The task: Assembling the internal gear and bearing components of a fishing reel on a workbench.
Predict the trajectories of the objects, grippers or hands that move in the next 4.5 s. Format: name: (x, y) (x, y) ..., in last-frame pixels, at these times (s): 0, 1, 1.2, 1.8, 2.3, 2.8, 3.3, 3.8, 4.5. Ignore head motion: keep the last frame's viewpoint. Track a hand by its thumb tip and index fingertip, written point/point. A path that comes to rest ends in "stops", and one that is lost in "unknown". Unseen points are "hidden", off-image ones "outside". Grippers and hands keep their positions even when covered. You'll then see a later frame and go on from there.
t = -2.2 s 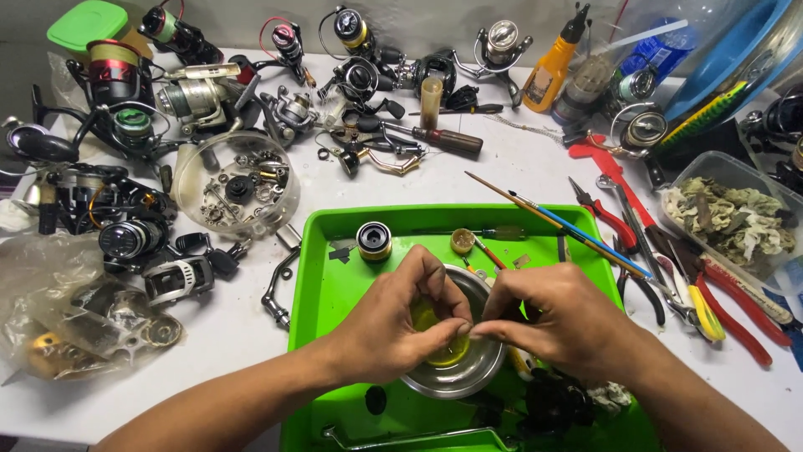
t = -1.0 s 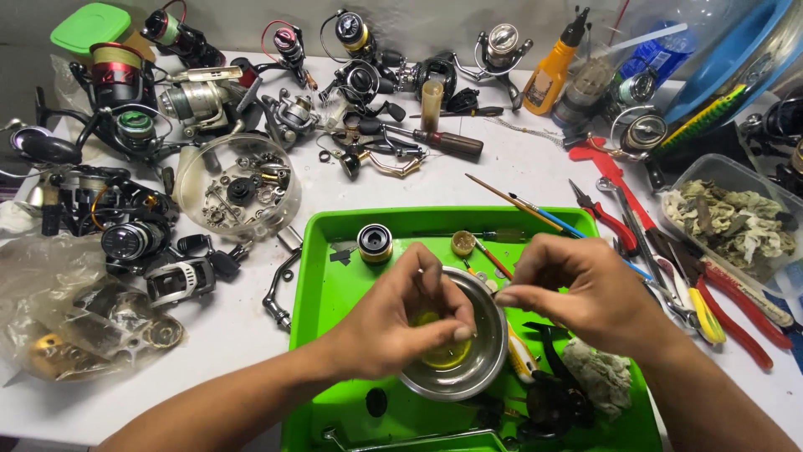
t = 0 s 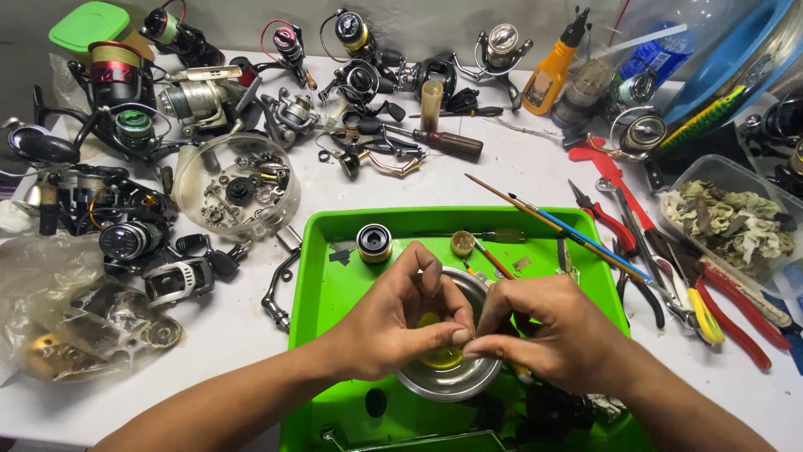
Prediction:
right hand: (465, 358)/(487, 342) (473, 344)/(494, 331) (470, 350)/(493, 335) (465, 352)/(491, 337) (466, 357)/(486, 342) (467, 359)/(488, 341) (485, 339)/(506, 326) (467, 359)/(496, 342) (467, 356)/(494, 339)

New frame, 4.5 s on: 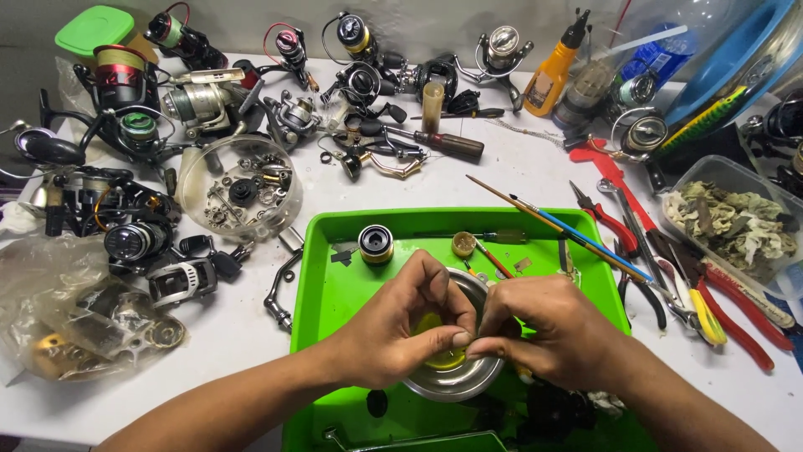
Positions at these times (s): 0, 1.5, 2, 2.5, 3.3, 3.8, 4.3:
tiny metal bearing: (472, 340) (470, 335) (469, 331) (468, 324) (466, 319) (469, 334) (471, 339)
left hand: (465, 333)/(432, 306) (464, 328)/(433, 304) (462, 326)/(431, 297) (462, 318)/(431, 291) (458, 317)/(436, 281) (466, 330)/(444, 303) (466, 336)/(445, 308)
right hand: (468, 357)/(495, 340) (460, 357)/(487, 342) (482, 328)/(505, 318) (468, 338)/(490, 327) (475, 334)/(488, 329) (467, 346)/(487, 337) (469, 352)/(487, 339)

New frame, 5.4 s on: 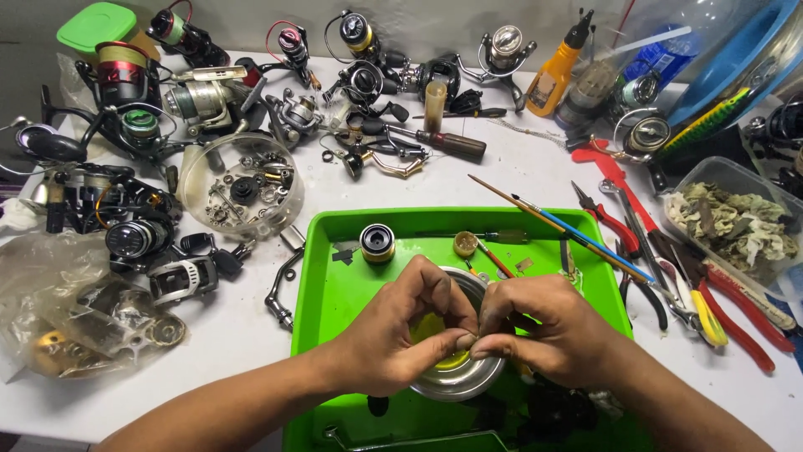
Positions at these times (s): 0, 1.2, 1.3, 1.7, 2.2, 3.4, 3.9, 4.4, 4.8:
right hand: (472, 353)/(491, 340) (475, 346)/(495, 336) (472, 350)/(494, 339) (477, 344)/(499, 334) (480, 330)/(499, 326) (472, 346)/(495, 336) (473, 357)/(491, 344) (475, 349)/(495, 339) (483, 343)/(498, 336)

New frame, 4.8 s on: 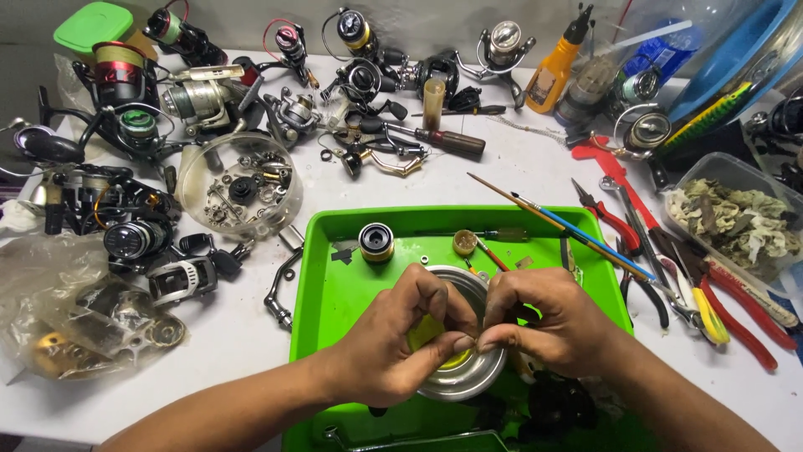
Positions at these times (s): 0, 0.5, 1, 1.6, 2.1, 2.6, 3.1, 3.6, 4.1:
tiny metal bearing: (476, 343) (473, 341) (465, 318) (472, 328) (469, 330) (472, 337) stops
left hand: (464, 338)/(435, 316) (463, 338)/(436, 319) (454, 315)/(417, 285) (459, 327)/(437, 304) (458, 329)/(448, 304) (464, 335)/(432, 311) (462, 340)/(437, 310) (463, 338)/(438, 311) (461, 338)/(448, 312)
right hand: (480, 340)/(496, 333) (473, 347)/(496, 335) (492, 315)/(511, 311) (476, 328)/(496, 327) (468, 336)/(489, 331) (469, 346)/(492, 336) stops

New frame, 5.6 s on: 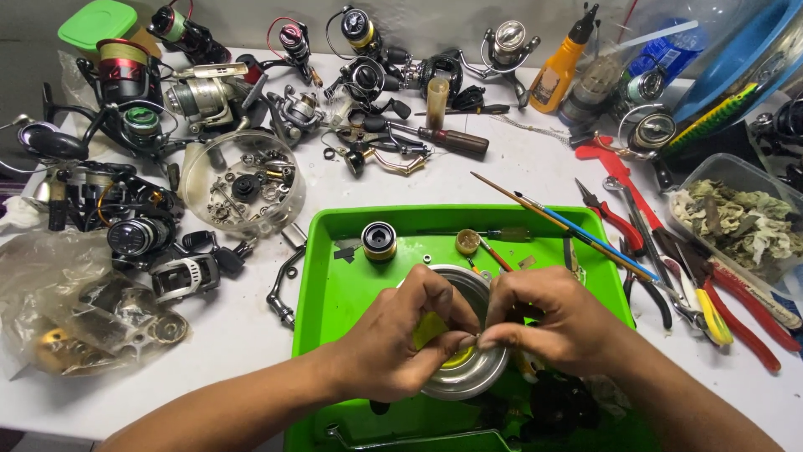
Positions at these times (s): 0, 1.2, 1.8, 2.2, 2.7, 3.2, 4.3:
left hand: (466, 339)/(449, 312) (466, 335)/(431, 308) (462, 341)/(454, 321) (463, 341)/(461, 323) (463, 343)/(460, 320) (468, 336)/(433, 309) (464, 338)/(436, 311)
right hand: (477, 346)/(501, 335) (477, 347)/(504, 338) (475, 350)/(497, 336) (472, 357)/(497, 344) (475, 350)/(496, 336) (476, 352)/(498, 342) (485, 328)/(508, 324)

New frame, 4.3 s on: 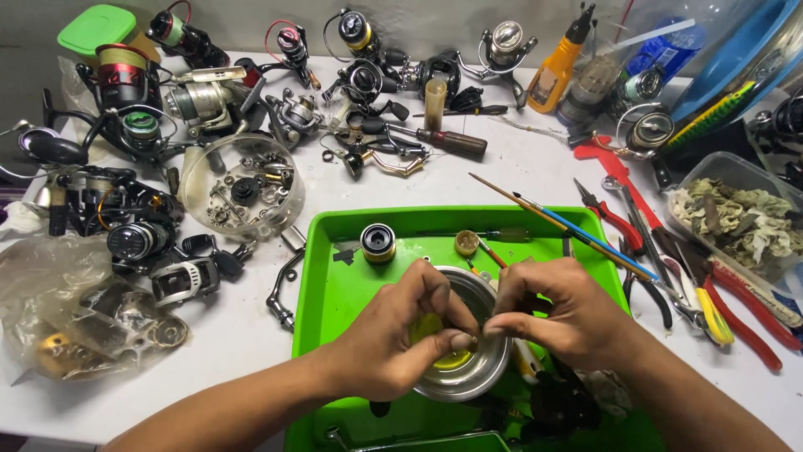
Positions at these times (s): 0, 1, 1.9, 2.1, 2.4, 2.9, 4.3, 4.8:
left hand: (464, 339)/(435, 313) (468, 342)/(446, 317) (464, 343)/(453, 321) (462, 339)/(453, 320) (464, 342)/(455, 320) (463, 339)/(432, 314) (468, 347)/(466, 335) (471, 351)/(461, 326)
right hand: (484, 330)/(508, 325) (474, 354)/(493, 341) (476, 356)/(497, 339) (474, 355)/(496, 339) (476, 351)/(498, 337) (483, 325)/(504, 323) (476, 352)/(501, 342) (499, 343)/(516, 333)

